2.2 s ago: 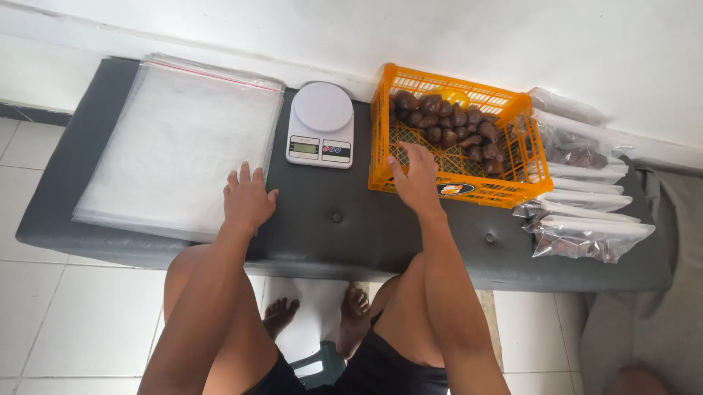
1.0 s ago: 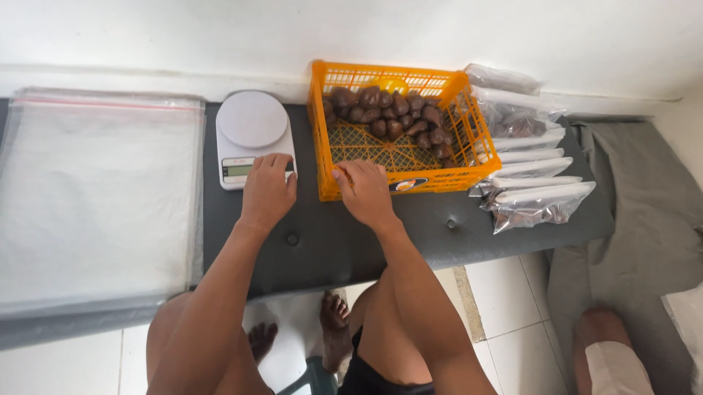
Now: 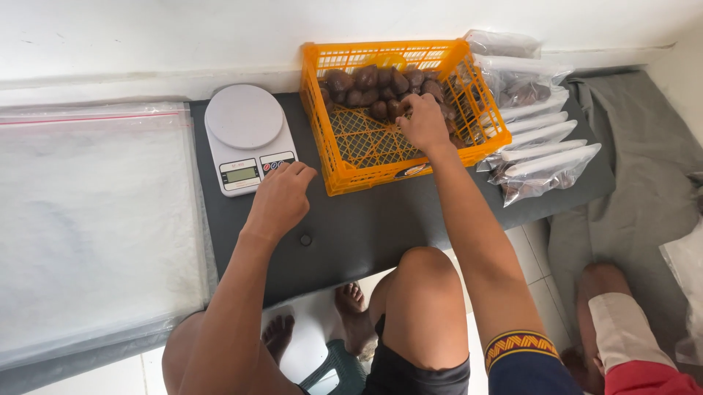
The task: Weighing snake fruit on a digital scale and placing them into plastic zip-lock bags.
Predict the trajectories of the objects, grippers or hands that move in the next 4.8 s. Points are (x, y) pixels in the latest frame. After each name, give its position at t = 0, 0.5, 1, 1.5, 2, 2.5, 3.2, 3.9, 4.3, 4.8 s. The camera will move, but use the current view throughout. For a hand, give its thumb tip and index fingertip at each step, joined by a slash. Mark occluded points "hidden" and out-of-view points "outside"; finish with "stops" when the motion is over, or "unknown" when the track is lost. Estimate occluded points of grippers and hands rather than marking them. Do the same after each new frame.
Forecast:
brown snake fruit: (395, 109) (396, 111) (355, 127) (314, 152) (308, 140) (259, 97) (243, 93) stops
brown snake fruit: (379, 111) (379, 111) (379, 111) (379, 111) (379, 111) (379, 111) (379, 111) (379, 111) (380, 111) (335, 125)
left hand: (290, 187)/(314, 175) (291, 188)/(305, 176) (312, 165)/(299, 133) (319, 171)/(304, 133) (280, 153)/(284, 133) (216, 147)/(216, 131) (215, 145)/(215, 131) (236, 153)/(238, 140) (241, 153)/(246, 141) (292, 153)/(288, 139)
right hand: (399, 117)/(400, 111) (390, 123)/(397, 108) (370, 122)/(350, 117) (330, 165)/(324, 138) (310, 154)/(316, 122) (270, 108)/(258, 83) (263, 101)/(250, 68) (393, 105)/(397, 96) (378, 125)/(379, 111) (353, 121)/(334, 103)

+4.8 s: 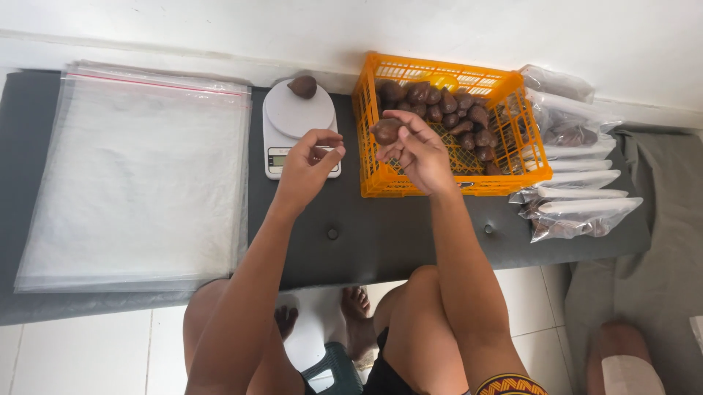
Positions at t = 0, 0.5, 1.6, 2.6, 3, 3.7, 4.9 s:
brown snake fruit: (387, 131) (313, 136) (318, 142) (323, 107) stops
left hand: (341, 149)/(340, 136) (320, 145)/(310, 122) (299, 134)/(312, 146) (277, 131)/(287, 130) (279, 130)/(291, 130) (285, 140)/(275, 130) (293, 146)/(288, 134)
right hand: (403, 130)/(388, 110) (345, 147)/(346, 135) (329, 144)/(321, 127) (322, 110)/(335, 97) (321, 99)/(336, 76) (526, 126)/(535, 127) (489, 121)/(508, 109)

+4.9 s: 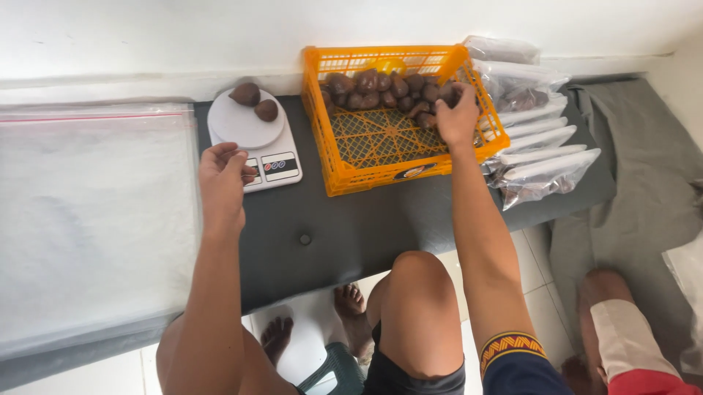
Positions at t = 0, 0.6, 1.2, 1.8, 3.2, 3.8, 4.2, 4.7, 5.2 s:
brown snake fruit: (448, 94) (324, 133) (266, 151) (217, 145) (221, 124) (224, 113) (228, 111) stops
left hand: (241, 158)/(234, 146) (273, 160)/(268, 147) (274, 163)/(260, 139) (227, 153)/(208, 144) (227, 131)/(209, 118) (222, 122)/(215, 110) (233, 112)/(232, 126) (234, 183)/(211, 171) (261, 175)/(254, 165)
right hand: (438, 99)/(455, 84) (343, 125)/(330, 119) (310, 142)/(311, 136) (339, 138)/(337, 132) (335, 140)/(333, 136) (334, 139)/(331, 136) (337, 139)/(334, 136) (353, 130)/(340, 154) (352, 138)/(355, 124)

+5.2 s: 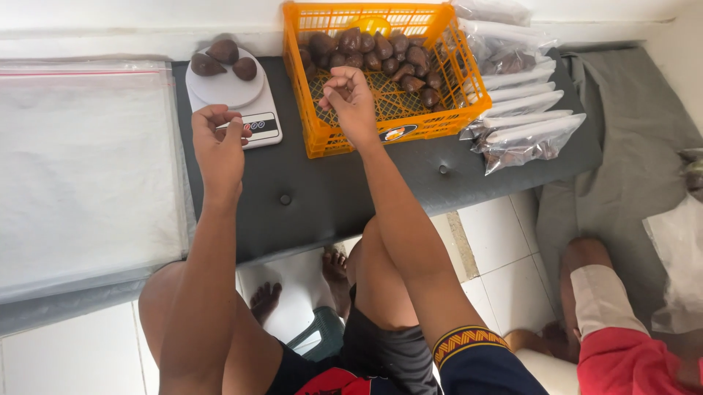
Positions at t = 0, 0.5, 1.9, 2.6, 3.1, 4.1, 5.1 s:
brown snake fruit: hidden hidden (420, 46) (283, 113) (258, 105) (214, 83) (210, 77)
left hand: (234, 120)/(227, 110) (204, 107)/(214, 120) (236, 122)/(229, 110) (282, 121)/(259, 93) (259, 116)/(243, 99) (209, 99)/(203, 91) (228, 99)/(216, 87)
right hand: (328, 88)/(331, 73) (432, 65)/(435, 62) (439, 43)/(436, 31) (293, 113)/(291, 101) (295, 97)/(294, 88) (293, 98)/(291, 90) (347, 48)/(349, 39)

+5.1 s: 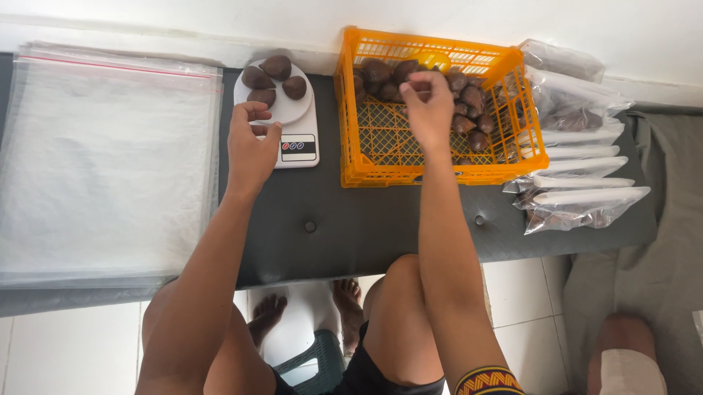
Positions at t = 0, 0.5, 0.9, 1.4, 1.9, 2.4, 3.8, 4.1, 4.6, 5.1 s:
brown snake fruit: hidden hidden (366, 79) (398, 78) (423, 84) (382, 110) (284, 119) (282, 110) stops
left hand: (275, 124)/(266, 110) (271, 127)/(266, 115) (275, 136)/(271, 126) (277, 139)/(273, 127) (281, 139)/(278, 128) (309, 139)/(310, 133) (281, 114)/(283, 108) (284, 122)/(279, 100) (291, 126)/(285, 111) (295, 118)/(306, 139)
right hand: (405, 87)/(409, 79) (363, 120)/(352, 111) (361, 110)/(346, 90) (382, 87)/(401, 66) (450, 80)/(414, 92) (401, 81)/(365, 122) (348, 102)/(322, 126) (345, 103)/(322, 127) (344, 104)/(321, 128) (311, 123)/(314, 98)

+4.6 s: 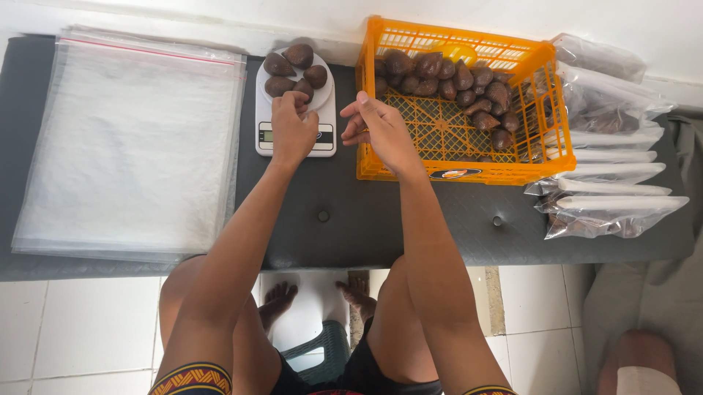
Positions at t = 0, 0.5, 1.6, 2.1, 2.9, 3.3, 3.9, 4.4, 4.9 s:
clear zip-lock bag with red seal: (134, 146) (134, 146) (138, 151) (125, 158) (202, 200) (225, 216) (264, 223) (276, 216) (197, 306)
left hand: (311, 114)/(306, 99) (315, 106)/(324, 128) (223, 164)/(216, 155) (187, 173)/(186, 162) (274, 197)/(279, 185) (240, 180)/(235, 161) (194, 166)/(172, 128) (177, 149)/(187, 148) (189, 186)/(195, 194)
right hand: (363, 92)/(339, 116) (329, 109)/(333, 84) (412, 152)/(404, 147) (341, 176)/(337, 171) (279, 178)/(278, 187) (292, 184)/(273, 171) (341, 188)/(313, 190) (351, 170)/(344, 146) (288, 191)/(290, 164)

